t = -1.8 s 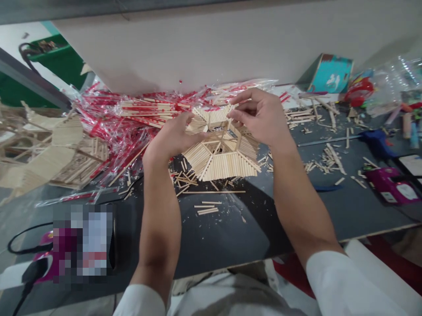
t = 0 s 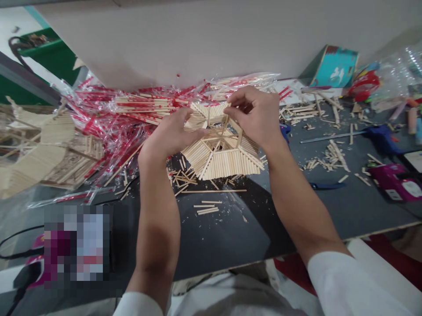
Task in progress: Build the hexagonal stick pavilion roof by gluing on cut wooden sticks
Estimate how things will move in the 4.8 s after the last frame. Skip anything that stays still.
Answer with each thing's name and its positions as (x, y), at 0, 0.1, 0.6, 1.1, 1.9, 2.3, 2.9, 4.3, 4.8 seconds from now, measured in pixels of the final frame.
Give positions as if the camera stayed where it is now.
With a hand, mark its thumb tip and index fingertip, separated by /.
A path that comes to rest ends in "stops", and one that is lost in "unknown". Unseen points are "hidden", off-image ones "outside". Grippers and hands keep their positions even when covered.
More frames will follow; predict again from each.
right hand: (223, 112)/(228, 105) (224, 111)/(228, 104) (226, 114)/(228, 106) (226, 113)/(225, 107) (224, 113)/(224, 106) (220, 115)/(224, 107) (225, 108)/(226, 105) (222, 113)/(225, 105) (244, 89)/(246, 85)

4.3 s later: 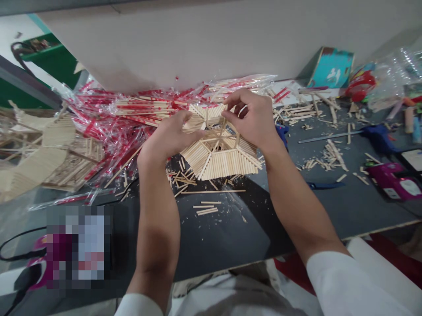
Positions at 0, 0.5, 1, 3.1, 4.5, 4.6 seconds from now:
blue hot glue gun with orange trigger: (282, 133) hidden hidden (333, 85) (220, 105) (219, 104)
short wooden stick: (211, 203) (211, 203) (211, 203) hidden hidden (168, 110)
left hand: (205, 134)/(195, 118) (205, 132)/(193, 113) (200, 128)/(197, 103) (208, 202)/(213, 202) (178, 126)/(175, 107) (175, 119)/(167, 98)
right hand: (220, 115)/(222, 106) (240, 91)/(243, 87) (232, 114)/(225, 103) (319, 108)/(326, 101) (226, 119)/(221, 101) (225, 119)/(218, 102)

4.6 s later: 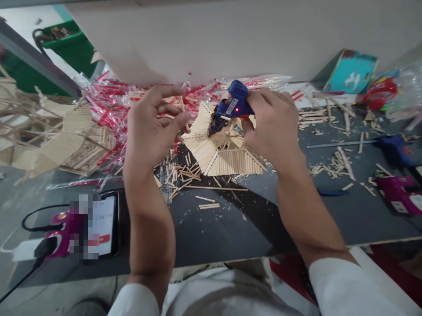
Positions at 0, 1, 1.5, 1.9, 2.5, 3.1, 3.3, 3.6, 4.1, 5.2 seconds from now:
blue hot glue gun with orange trigger: (232, 104) (230, 107) (229, 107) (230, 107) (231, 107) (233, 105) (234, 105) (236, 103) (239, 100) (294, 140)
short wooden stick: (182, 105) (188, 115) (190, 118) (190, 120) (193, 119) (192, 121) (192, 119) (192, 119) (191, 119) (202, 118)
left hand: (188, 114)/(182, 93) (198, 127)/(195, 118) (200, 128)/(190, 120) (199, 130)/(192, 122) (199, 131)/(193, 123) (202, 130)/(193, 121) (201, 130)/(193, 123) (202, 130)/(193, 123) (201, 130)/(193, 123) (209, 122)/(212, 118)
right hand: (236, 118)/(230, 101) (240, 116)/(234, 103) (244, 117)/(233, 102) (241, 113)/(233, 104) (250, 115)/(234, 104) (252, 115)/(234, 106) (247, 112)/(237, 106) (247, 111)/(236, 105) (249, 110)/(240, 99) (287, 114)/(310, 119)

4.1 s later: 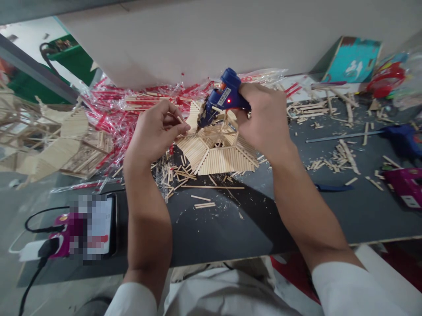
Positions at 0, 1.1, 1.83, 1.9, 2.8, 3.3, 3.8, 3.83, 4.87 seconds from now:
blue hot glue gun with orange trigger: (224, 96) (287, 134) stops
short wooden stick: (179, 118) (189, 116) (198, 116) (198, 117) (195, 130) stops
left hand: (189, 129)/(181, 121) (196, 120)/(199, 115) (192, 121)/(194, 102) (188, 122)/(191, 107) (191, 135)/(192, 127) (188, 135)/(192, 128) stops
right hand: (237, 105)/(227, 95) (279, 108)/(303, 111) (197, 109)/(202, 114) (196, 111)/(201, 115) (198, 123)/(197, 128) (194, 123)/(194, 129) (188, 129)/(187, 123) (188, 129)/(187, 123) unknown

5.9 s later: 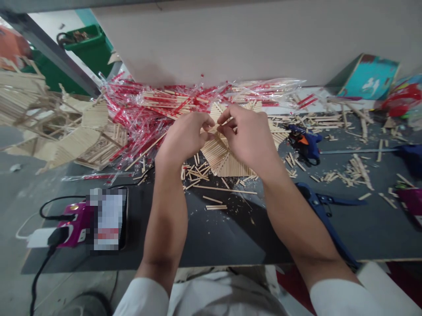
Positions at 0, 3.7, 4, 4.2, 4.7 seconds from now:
blue hot glue gun with orange trigger: (306, 143) (353, 115) (384, 91) outside (365, 74)
short wooden stick: (216, 206) (216, 206) (221, 203) (216, 203) (232, 145)
left hand: (209, 135)/(215, 131) (216, 207)/(215, 208) (211, 207)/(214, 211) (208, 205)/(209, 208) (214, 150)/(218, 149)
right hand: (218, 128)/(214, 124) (334, 137)/(354, 130) unknown

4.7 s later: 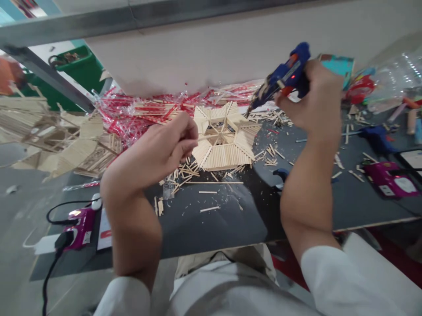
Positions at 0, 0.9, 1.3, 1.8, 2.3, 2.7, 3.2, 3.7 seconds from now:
blue hot glue gun with orange trigger: (285, 77) (244, 96) (239, 98) (237, 101) (238, 99) stops
short wooden stick: (204, 138) (185, 119) stops
left hand: (191, 143)/(195, 142) (182, 125)/(185, 126) stops
right hand: (281, 93)/(282, 78) (253, 97)/(243, 88) (251, 95)/(238, 91) (252, 96)/(235, 96) (250, 96)/(234, 95) (247, 95)/(233, 95) (248, 94)/(235, 95) (254, 92)/(240, 92)

